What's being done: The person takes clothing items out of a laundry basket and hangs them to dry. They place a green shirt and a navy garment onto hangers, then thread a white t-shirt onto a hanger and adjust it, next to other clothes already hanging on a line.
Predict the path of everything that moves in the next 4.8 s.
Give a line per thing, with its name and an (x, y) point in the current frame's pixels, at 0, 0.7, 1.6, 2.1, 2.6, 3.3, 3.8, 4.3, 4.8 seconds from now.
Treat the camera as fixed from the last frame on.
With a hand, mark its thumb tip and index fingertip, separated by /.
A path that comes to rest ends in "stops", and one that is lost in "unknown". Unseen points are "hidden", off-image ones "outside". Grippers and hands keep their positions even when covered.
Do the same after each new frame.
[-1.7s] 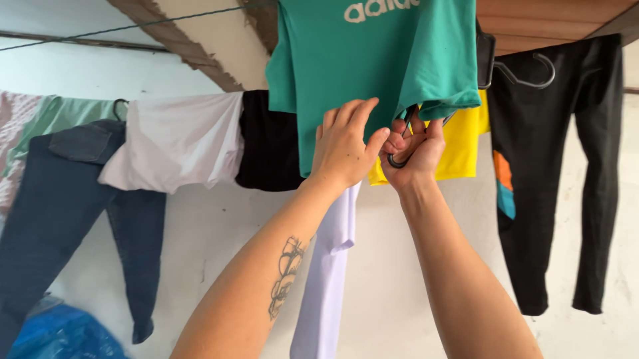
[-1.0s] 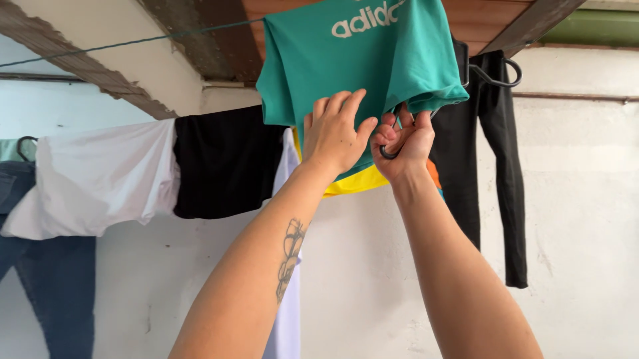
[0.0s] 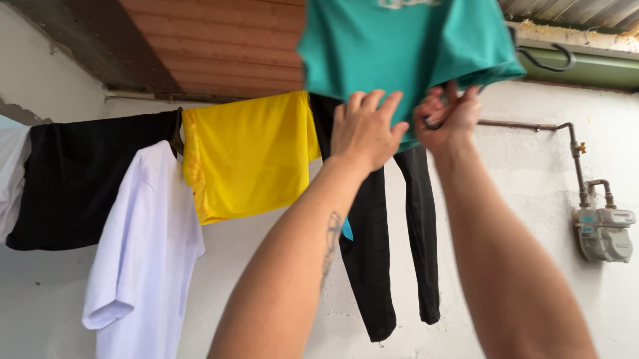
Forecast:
green Adidas shirt: (404, 50) (455, 58) hidden hidden hidden hidden hidden hidden hidden
black plastic hanger: (509, 50) (545, 85) outside outside outside outside outside stops
left hand: (405, 126)/(397, 91) (391, 146)/(383, 109) outside outside outside outside unknown
right hand: (480, 83)/(447, 77) (479, 124)/(446, 118) outside outside outside outside unknown

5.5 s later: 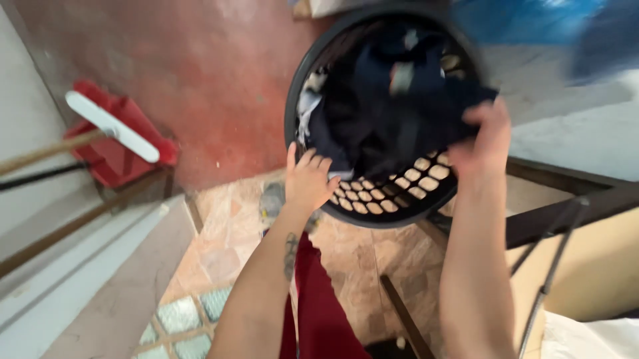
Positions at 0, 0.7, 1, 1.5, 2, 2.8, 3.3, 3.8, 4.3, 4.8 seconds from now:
navy garment with grey and orange trim: (399, 105) (486, 245) (449, 308) outside outside outside outside outside outside outside
left hand: (337, 178)/(326, 162) (522, 198)/(533, 107) outside/(558, 286) outside unknown
right hand: (471, 113)/(474, 92) (465, 301)/(482, 319) (492, 264)/(495, 241) (570, 287)/(535, 251) outside (492, 294)/(471, 251) (520, 332)/(509, 275) outside outside (475, 278)/(492, 214)

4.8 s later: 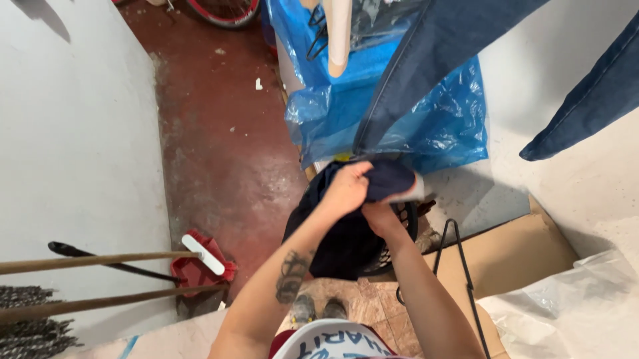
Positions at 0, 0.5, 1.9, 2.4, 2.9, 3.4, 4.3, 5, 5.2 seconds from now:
navy garment with grey and orange trim: (349, 214) (369, 226) (387, 179) (375, 215) (338, 198) (349, 217) (360, 219) (362, 224) (358, 220)
left hand: (361, 178)/(377, 165) (377, 189)/(392, 185) (319, 170)/(303, 161) (398, 165)/(383, 162) (354, 133)/(346, 139) (397, 188)/(392, 185) (406, 179)/(397, 181) (386, 169)/(371, 174) (370, 159)/(354, 162)
right hand: (358, 194)/(361, 177) (364, 207)/(368, 188) (531, 123)/(505, 115) (398, 162)/(397, 156) (393, 198)/(393, 189) (373, 182)/(367, 178) (373, 202)/(368, 197) (368, 194)/(364, 187) (377, 189)/(372, 181)

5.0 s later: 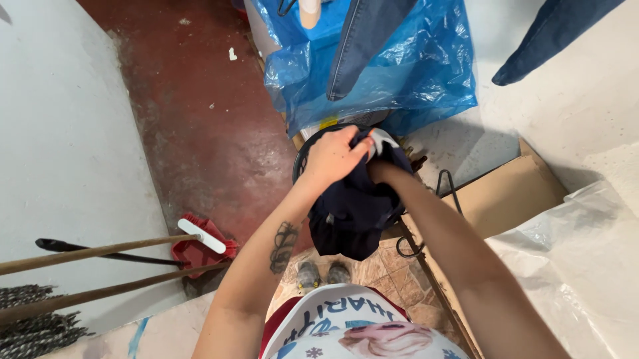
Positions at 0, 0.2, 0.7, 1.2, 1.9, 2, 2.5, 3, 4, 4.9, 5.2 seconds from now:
navy garment with grey and orange trim: (354, 199) (349, 196) (363, 149) (357, 180) (355, 186) (356, 186) (359, 201) (372, 185) (361, 174) (351, 187) (361, 187)
left hand: (372, 141)/(358, 147) (354, 131)/(338, 136) (302, 126)/(295, 128) (349, 146)/(351, 142) (331, 157)/(332, 141) (325, 156)/(323, 141) (365, 192)/(364, 189) (369, 175)/(367, 165) (342, 176)/(338, 151) (340, 149)/(351, 161) (351, 148)/(340, 139)
right hand: (359, 166)/(354, 159) (367, 161)/(361, 153) (448, 75)/(449, 68) (379, 184)/(379, 175) (380, 177)/(376, 162) (382, 176)/(381, 160) (378, 179)/(378, 163) (395, 164)/(407, 155) (384, 170)/(383, 150) (380, 183)/(378, 161) (393, 151)/(396, 164)

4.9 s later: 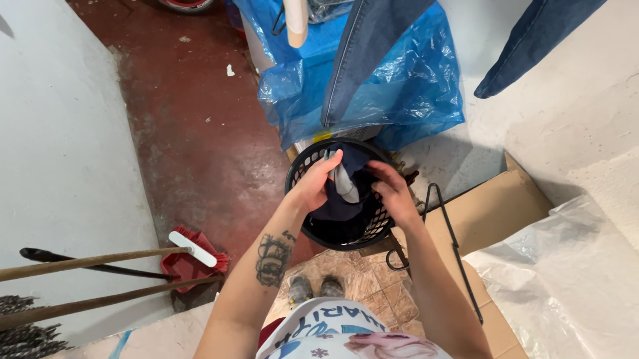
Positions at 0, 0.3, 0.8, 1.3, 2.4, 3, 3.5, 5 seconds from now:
navy garment with grey and orange trim: (347, 187) (356, 186) (368, 153) (387, 137) (354, 148) (332, 126) (322, 150) (392, 167)
left hand: (337, 150)/(347, 161) (347, 149)/(337, 142) (347, 105)/(354, 109) (396, 99)/(397, 75) (368, 113)/(367, 102) (296, 139)/(287, 151) (316, 108)/(298, 89) (385, 170)/(383, 142)
right hand: (374, 184)/(372, 163) (385, 152)/(389, 165) (426, 114)/(420, 120) (338, 176)/(336, 175) (336, 145)/(340, 134) (375, 124)/(354, 124) (363, 147)/(345, 157) (358, 127)/(351, 120)

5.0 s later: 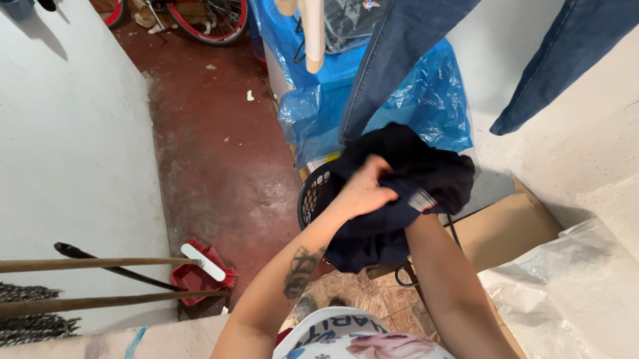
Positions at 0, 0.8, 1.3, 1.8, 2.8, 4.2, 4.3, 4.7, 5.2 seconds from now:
navy garment with grey and orange trim: (399, 189) (376, 201) (378, 195) (366, 219) (375, 211) (383, 213) (385, 216) (360, 197) (383, 199)
left hand: (394, 192)/(392, 166) (367, 170)/(361, 134) (357, 166)/(360, 132) (397, 196)/(401, 190) (400, 190)/(406, 189) (364, 178)/(367, 162) (370, 184)/(371, 168) (324, 132)/(338, 123) (312, 159)/(318, 157)
right hand: (367, 151)/(361, 144) (384, 145)/(379, 129) (359, 153)/(355, 148) (357, 143)/(351, 132) (373, 146)/(365, 120) (388, 148)/(375, 130) (389, 149)/(374, 130) (355, 171)/(347, 157) (427, 154)/(411, 150)

